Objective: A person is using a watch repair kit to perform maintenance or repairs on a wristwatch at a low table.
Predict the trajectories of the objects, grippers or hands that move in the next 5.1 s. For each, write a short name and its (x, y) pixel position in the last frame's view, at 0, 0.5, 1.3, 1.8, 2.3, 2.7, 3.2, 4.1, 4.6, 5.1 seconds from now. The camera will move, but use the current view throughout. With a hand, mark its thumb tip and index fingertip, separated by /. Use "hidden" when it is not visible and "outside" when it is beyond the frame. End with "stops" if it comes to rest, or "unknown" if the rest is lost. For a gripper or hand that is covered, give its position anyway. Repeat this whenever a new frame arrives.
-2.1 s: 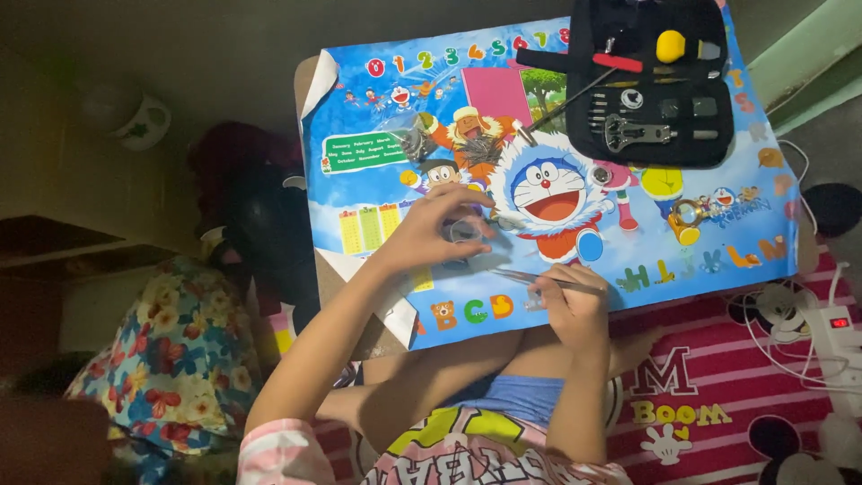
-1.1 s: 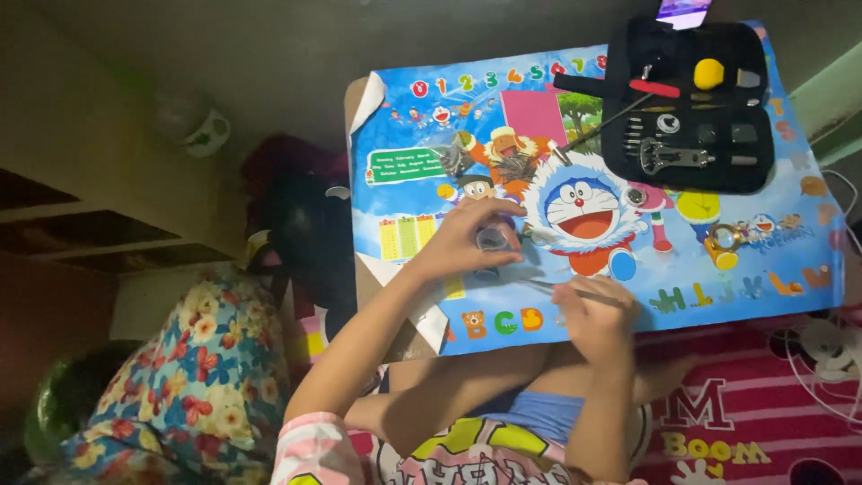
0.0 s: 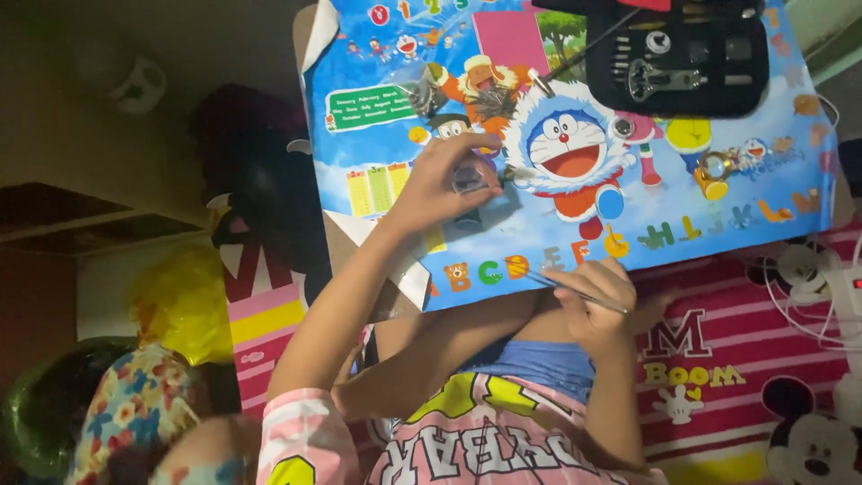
metal tweezers: (579, 292) (583, 279) (575, 258) (572, 258) (575, 257) (587, 245) (544, 208) (520, 175) (583, 54) (537, 91)
small clear plastic container: (466, 178) (468, 178) (470, 179) (471, 179) (471, 181) (471, 184) (472, 188) (472, 180) (464, 167) (450, 159)
left hand: (499, 188)/(505, 142) (499, 191)/(506, 146) (498, 193)/(509, 149) (498, 192)/(507, 150) (500, 193)/(508, 151) (505, 200)/(509, 154) (508, 222)/(509, 163) (491, 191)/(503, 180) (465, 169)/(469, 142) (479, 163)/(445, 104)
right hand: (559, 288)/(544, 274) (568, 273)/(546, 269) (571, 249)/(549, 250) (567, 247)/(547, 250) (569, 249)/(547, 251) (577, 235)/(554, 233) (517, 199)/(512, 200) (496, 171)/(528, 202) (540, 65)/(586, 113) (518, 95)/(528, 94)

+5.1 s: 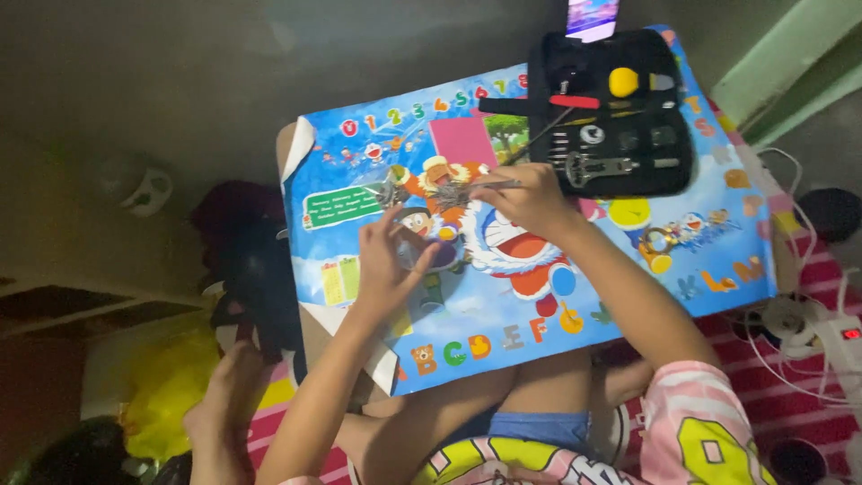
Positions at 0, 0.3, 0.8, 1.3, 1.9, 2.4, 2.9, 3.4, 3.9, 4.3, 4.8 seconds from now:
metal tweezers: (485, 186) (489, 189) (488, 187) (500, 184) (510, 190) (497, 224) (492, 229) (487, 232) (463, 247) (456, 249) (497, 201)
small clear plastic container: (412, 248) (419, 251) (420, 251) (419, 251) (418, 248) (423, 251) (421, 252) (436, 251) (432, 252) (428, 253) (424, 255)
left hand: (440, 249)/(403, 203) (442, 247)/(416, 203) (439, 246)/(422, 206) (438, 246)/(420, 204) (435, 240)/(407, 195) (444, 245)/(406, 196) (445, 249)/(404, 196) (445, 248)/(429, 212) (443, 248)/(444, 220) (444, 247)/(447, 219) (455, 251)/(415, 204)
right hand: (467, 191)/(479, 187) (469, 187)/(482, 194) (473, 183)/(482, 192) (478, 178)/(494, 200) (487, 186)/(509, 222) (473, 216)/(502, 252) (470, 221)/(509, 265) (464, 226)/(500, 272) (443, 242)/(478, 276) (440, 246)/(470, 275) (479, 190)/(507, 218)

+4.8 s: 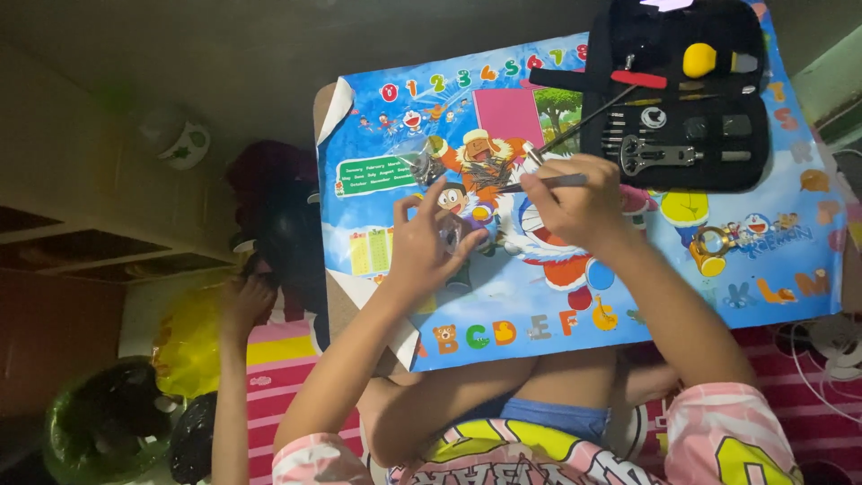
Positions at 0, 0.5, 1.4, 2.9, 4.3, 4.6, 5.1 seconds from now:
metal tweezers: (536, 185) (526, 179) (528, 173) (527, 204) (568, 325) (569, 320) (589, 288)
left hand: (484, 233)/(448, 181) (491, 247)/(464, 186) (491, 252)/(474, 194) (491, 242)/(464, 179) (479, 232)/(454, 190) (476, 233)/(455, 193) (482, 242)/(468, 201)
right hand: (518, 172)/(545, 204) (507, 179)/(516, 180) (510, 170)/(521, 182) (511, 202)/(515, 226) (550, 325)/(564, 327) (553, 321)/(562, 323) (581, 281)/(570, 305)

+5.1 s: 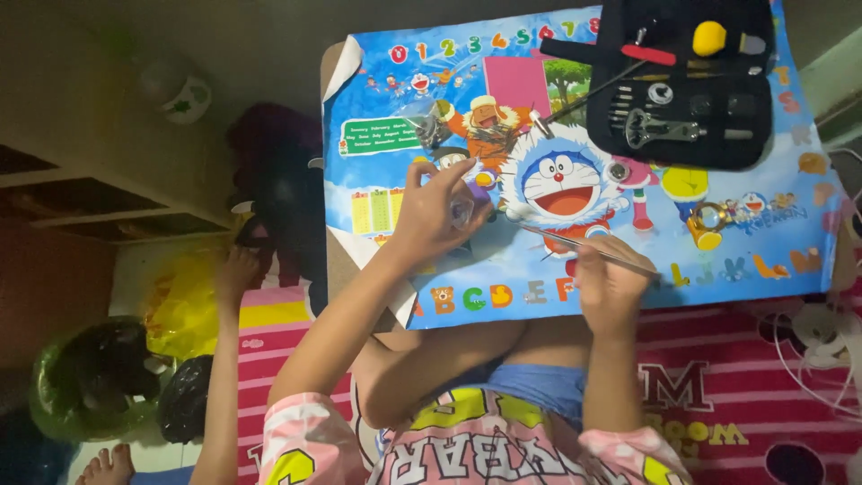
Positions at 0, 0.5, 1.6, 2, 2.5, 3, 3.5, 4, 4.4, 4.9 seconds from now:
metal tweezers: (590, 251) (531, 254) (606, 269) (597, 262) (561, 249) (501, 228) (570, 160) (549, 161) (550, 159) (506, 186)
small clear plastic container: (461, 209) (477, 223) (475, 222) (478, 218) (478, 221) (471, 214) (465, 207) (463, 196) (438, 181) (456, 194)
left hand: (485, 207)/(475, 160) (492, 217)/(496, 181) (495, 214)/(499, 182) (493, 213)/(498, 179) (492, 216)/(499, 183) (482, 216)/(497, 182) (479, 202)/(481, 165) (477, 193)/(476, 156) (462, 170)/(443, 127) (464, 200)/(457, 149)
right hand: (583, 242)/(569, 268) (501, 243)/(500, 263) (590, 258)/(597, 292) (585, 244)/(593, 295) (573, 231)/(574, 287) (485, 214)/(496, 258) (546, 152)/(572, 184) (535, 155)/(555, 184) (536, 150)/(561, 184) (483, 171)/(518, 209)

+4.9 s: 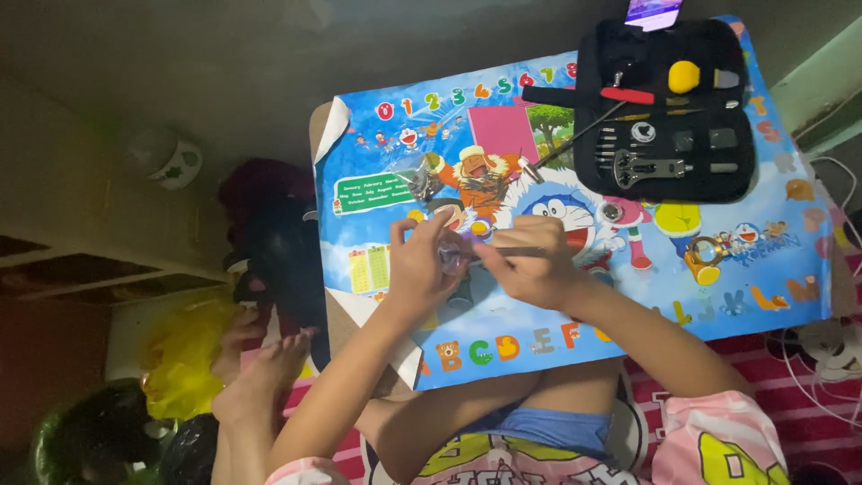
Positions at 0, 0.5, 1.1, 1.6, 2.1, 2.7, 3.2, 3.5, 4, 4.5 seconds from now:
metal tweezers: (501, 251) (514, 222) (519, 219) (523, 214) (549, 215) (528, 231) (513, 239) (520, 243) (521, 236) (544, 215)
small clear plastic container: (451, 252) (429, 248) (430, 248) (431, 247) (437, 247) (434, 244) (435, 248) (438, 248) (438, 249) (445, 255)
left hand: (460, 255)/(449, 210) (445, 234)/(433, 210) (447, 236)/(432, 209) (447, 234)/(432, 207) (459, 232)/(437, 220) (433, 231)/(436, 241) (448, 230)/(432, 214) (451, 235)/(438, 216) (452, 240)/(440, 218) (461, 248)/(448, 221)
right hand: (476, 239)/(516, 272) (499, 213)/(534, 244) (498, 213)/(531, 235) (499, 210)/(534, 233) (529, 210)/(543, 257) (503, 225)/(541, 262) (492, 234)/(535, 253) (495, 249)/(533, 251) (498, 240)/(525, 249) (523, 211)/(541, 239)

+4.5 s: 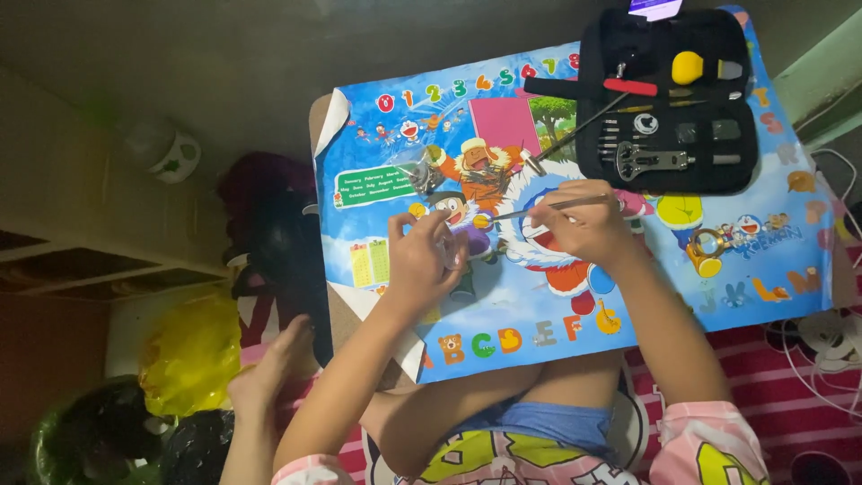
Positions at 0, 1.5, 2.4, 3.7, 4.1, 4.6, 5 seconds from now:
metal tweezers: (547, 209) (513, 232) (488, 246) (492, 262) (491, 287) (493, 288) (524, 275)
small clear plastic container: (446, 249) (441, 241) (444, 243) (428, 234) (425, 238) (424, 236) (442, 234)
left hand: (462, 243)/(449, 216) (454, 225)/(439, 221) (457, 238)/(439, 206) (456, 224)/(419, 189) (452, 223)/(420, 191) (458, 221)/(426, 193) (464, 234)/(434, 199)
right hand: (526, 204)/(543, 233) (494, 219)/(531, 256) (467, 235)/(509, 263) (472, 259)/(513, 274) (462, 285)/(508, 291) (470, 278)/(507, 293) (495, 262)/(536, 287)

